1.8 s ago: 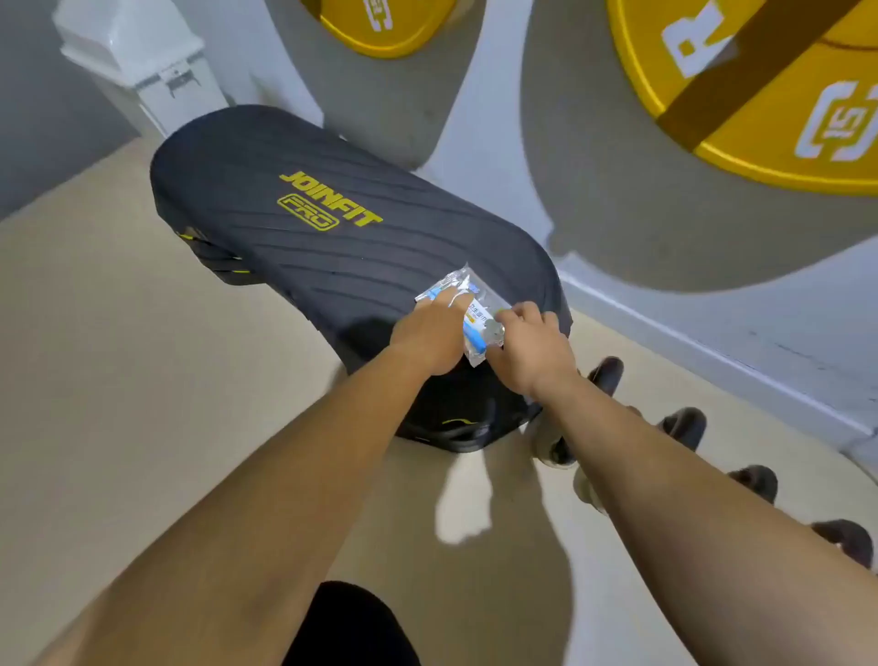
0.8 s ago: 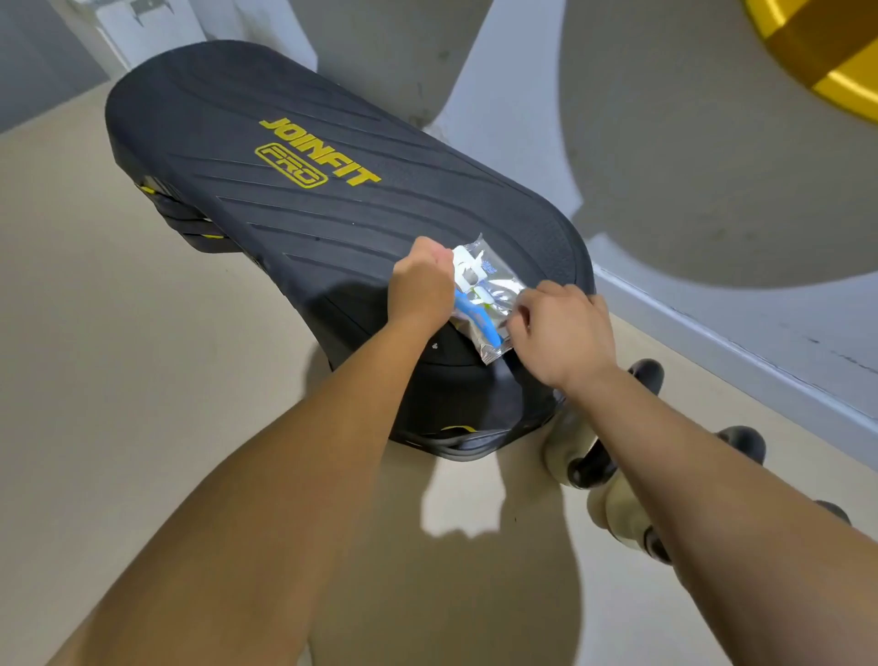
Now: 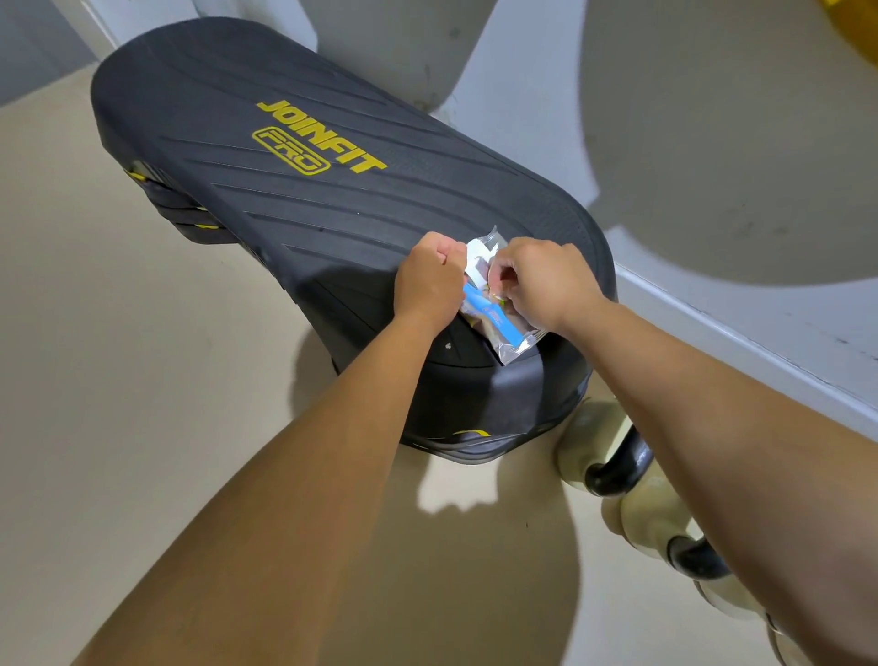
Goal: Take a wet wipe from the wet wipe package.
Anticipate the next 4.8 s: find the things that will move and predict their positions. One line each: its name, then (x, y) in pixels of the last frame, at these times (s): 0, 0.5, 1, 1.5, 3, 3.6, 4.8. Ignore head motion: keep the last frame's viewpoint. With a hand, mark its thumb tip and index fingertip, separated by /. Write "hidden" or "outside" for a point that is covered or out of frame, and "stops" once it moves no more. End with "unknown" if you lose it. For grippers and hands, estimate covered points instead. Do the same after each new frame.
silver and blue wet wipe package: (494, 299) (498, 302) (514, 303) (503, 297) (508, 303) (492, 302) (486, 290)
white wet wipe: hidden hidden hidden (507, 249) (531, 262) (547, 261) (563, 374)
left hand: (453, 245)/(460, 255) (475, 257)/(474, 266) (518, 317)/(481, 265) (516, 311)/(478, 261) (523, 303)/(486, 246) (512, 307)/(476, 265) (508, 323)/(507, 307)
right hand: (523, 288)/(501, 294) (517, 284)/(505, 282) (517, 261)/(529, 282) (517, 281)/(507, 281) (550, 248)/(548, 248) (585, 225)/(586, 225) (556, 303)/(536, 287)

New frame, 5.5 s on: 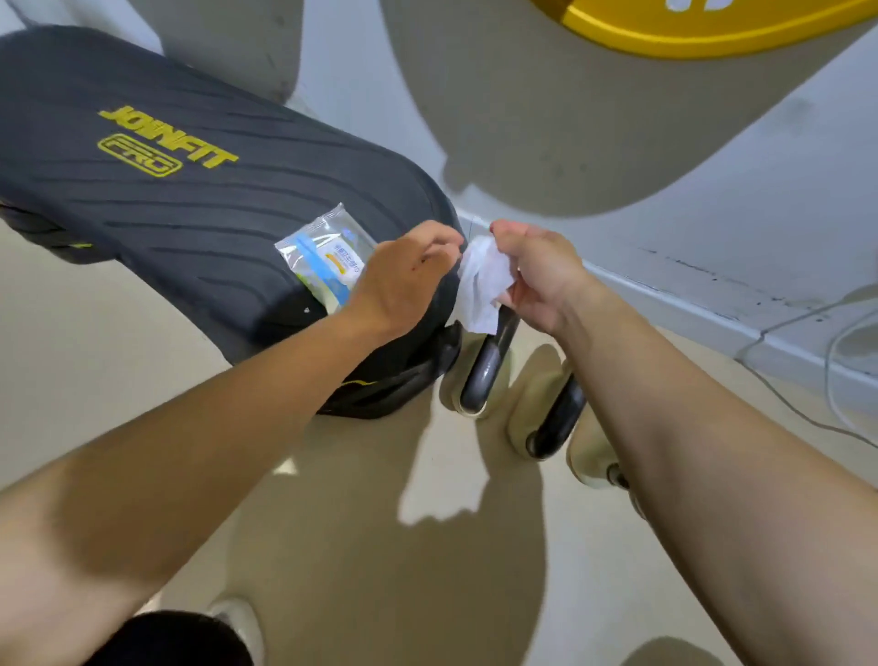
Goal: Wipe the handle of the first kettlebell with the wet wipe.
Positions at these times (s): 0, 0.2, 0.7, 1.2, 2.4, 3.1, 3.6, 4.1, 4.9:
white wet wipe: (481, 282) (513, 280) (497, 353) (500, 348) (497, 345) (495, 316) (495, 343) (501, 325) (472, 400)
left hand: (445, 255)/(454, 264) (491, 282)/(498, 281) (487, 330)/(490, 319) (482, 347)/(472, 346) (464, 325)/(480, 327) (452, 354)/(462, 346) (452, 368)/(471, 367) (446, 368)/(462, 372) (454, 409)/(468, 392)
right hand: (497, 255)/(484, 261) (522, 246)/(529, 240) (519, 349)/(524, 327) (508, 332)/(499, 310) (531, 369)/(518, 369) (481, 303)/(483, 309) (476, 347)/(482, 357) (482, 321)/(489, 335) (454, 395)/(460, 402)

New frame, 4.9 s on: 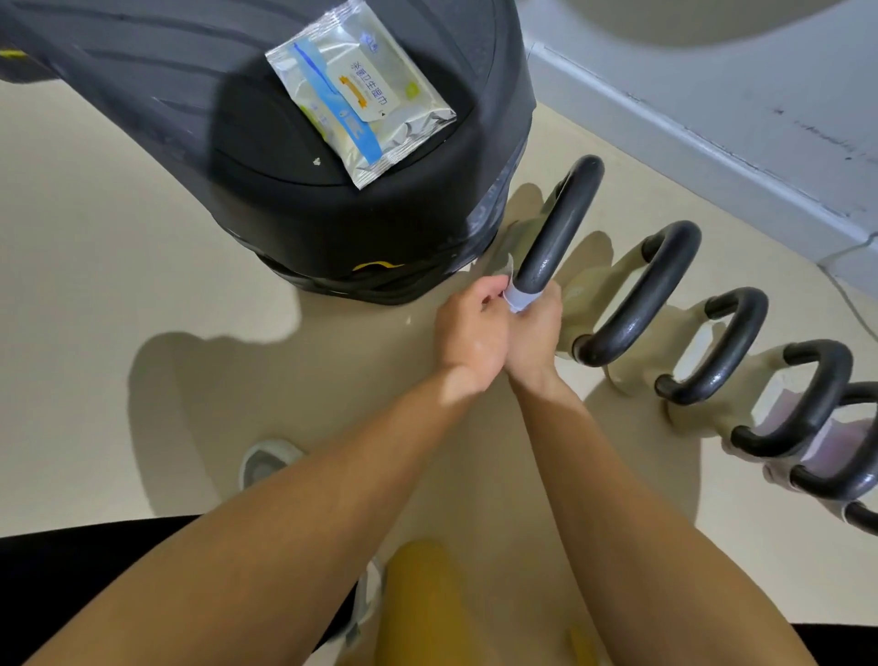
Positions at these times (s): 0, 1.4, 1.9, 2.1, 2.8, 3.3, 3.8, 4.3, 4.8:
white wet wipe: (519, 294) (522, 297) (530, 287) (535, 283) (525, 306) (540, 285) (540, 261) (567, 209) (593, 180)
left hand: (495, 303)/(511, 284) (511, 297)/(523, 282) (543, 314)/(533, 288) (552, 293)/(531, 287) (538, 290)/(509, 284) (562, 281)/(550, 289) (508, 228)/(514, 203) (551, 207)/(548, 187) (601, 196)/(581, 182)
right hand: (495, 287)/(504, 296) (490, 330)/(516, 279) (494, 350)/(518, 305) (504, 358)/(523, 332) (520, 370)/(513, 349) (536, 343)/(523, 322) (541, 298)/(546, 262) (587, 233)/(581, 197) (616, 221)/(592, 201)

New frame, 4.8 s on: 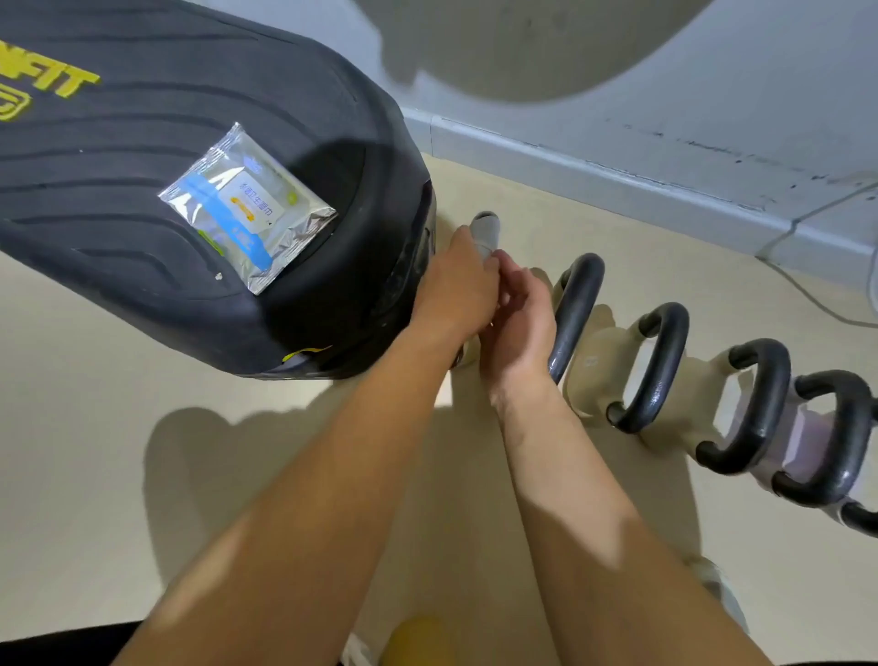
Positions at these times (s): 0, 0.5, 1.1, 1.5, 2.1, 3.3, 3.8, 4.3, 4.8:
white wet wipe: (484, 236) (488, 231) (492, 224) (470, 232) (465, 242) (465, 231) (496, 221) (484, 222) (489, 210)
left hand: (492, 251)/(477, 239) (500, 237)/(501, 248) (489, 230)/(508, 221) (464, 217)/(452, 187) (432, 256)/(441, 245) (433, 262)/(444, 262) (486, 243)/(488, 222) (479, 225)/(492, 245) (478, 186)/(491, 211)
right hand: (509, 272)/(486, 256) (514, 258)/(486, 260) (506, 203)/(483, 204) (498, 233)/(487, 217) (444, 218)/(451, 240) (454, 226)/(460, 255) (537, 218)/(481, 228) (513, 225)/(466, 230) (505, 192)/(463, 223)

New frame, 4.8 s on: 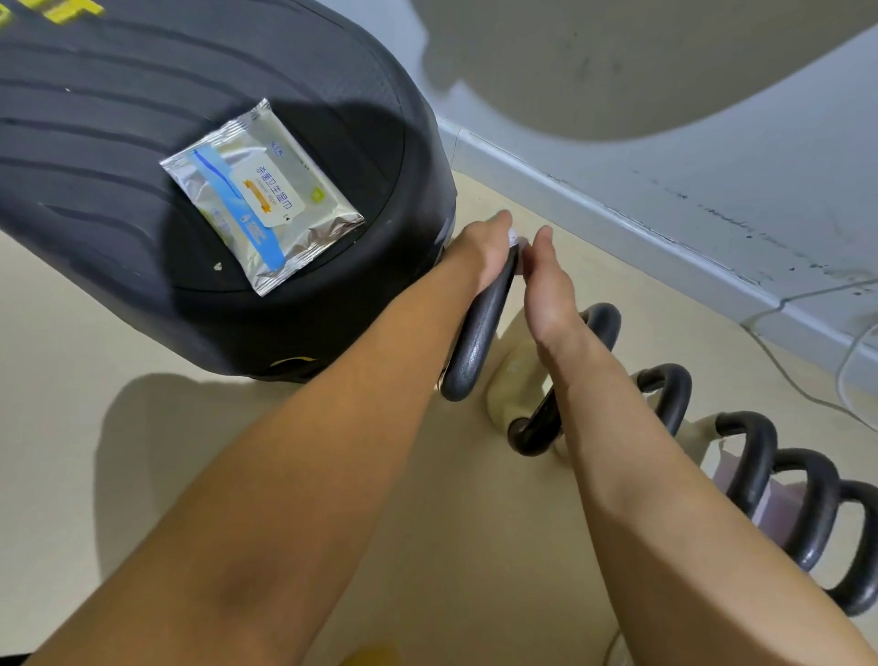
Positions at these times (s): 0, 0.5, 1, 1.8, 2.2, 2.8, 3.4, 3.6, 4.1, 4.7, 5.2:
white wet wipe: (516, 243) (504, 251) (505, 252) (501, 247) (502, 249) (502, 241) (488, 256) (488, 257) (503, 249) (493, 238) (491, 243)
left hand: (511, 217)/(517, 243) (509, 180)/(528, 241) (493, 197)/(508, 256) (474, 196)/(520, 267) (458, 219)/(517, 259) (447, 181)/(506, 228) (448, 278)/(467, 273) (450, 269)/(465, 271) (482, 275)/(490, 288) (479, 280)/(489, 277) (471, 201)/(495, 221)
right hand: (541, 230)/(489, 252) (509, 211)/(471, 233) (533, 232)/(480, 263) (552, 245)/(491, 249) (561, 233)/(496, 240) (529, 233)/(512, 237) (499, 252)/(482, 278) (506, 252)/(488, 261) (534, 215)/(507, 234) (542, 243)/(529, 253) (519, 238)/(480, 261)

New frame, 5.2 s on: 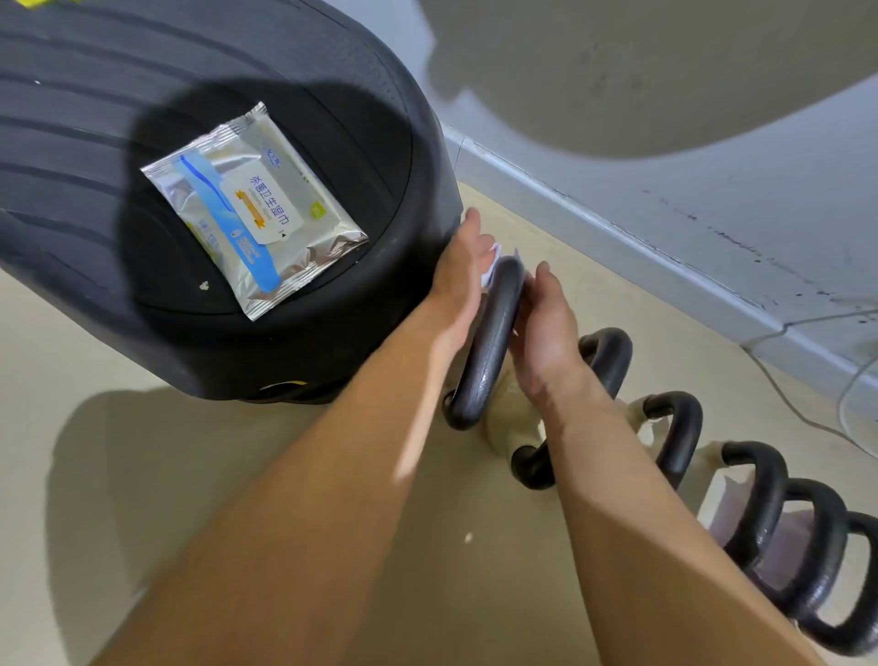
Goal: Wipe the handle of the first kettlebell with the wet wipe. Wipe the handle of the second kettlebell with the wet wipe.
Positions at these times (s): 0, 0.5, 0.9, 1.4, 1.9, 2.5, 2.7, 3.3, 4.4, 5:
white wet wipe: (499, 262) (502, 257) (506, 252) (502, 258) (551, 230) (764, 439) (827, 502) (616, 416) (563, 419) (567, 417)
left hand: (480, 219)/(503, 239) (478, 203)/(532, 264) (490, 226)/(528, 278) (477, 219)/(510, 273) (551, 181)/(556, 210) (809, 351)/(836, 285) (803, 420)/(830, 368) (573, 393)/(554, 356) (513, 420)/(516, 404) (500, 425)/(515, 418)
right hand: (529, 259)/(486, 280) (569, 237)/(506, 261) (570, 200)/(504, 239) (577, 205)/(509, 236) (600, 284)/(567, 286) (837, 435)/(779, 431) outside/(838, 483) (673, 443)/(700, 395) (545, 408)/(547, 413) (561, 399)/(561, 402)

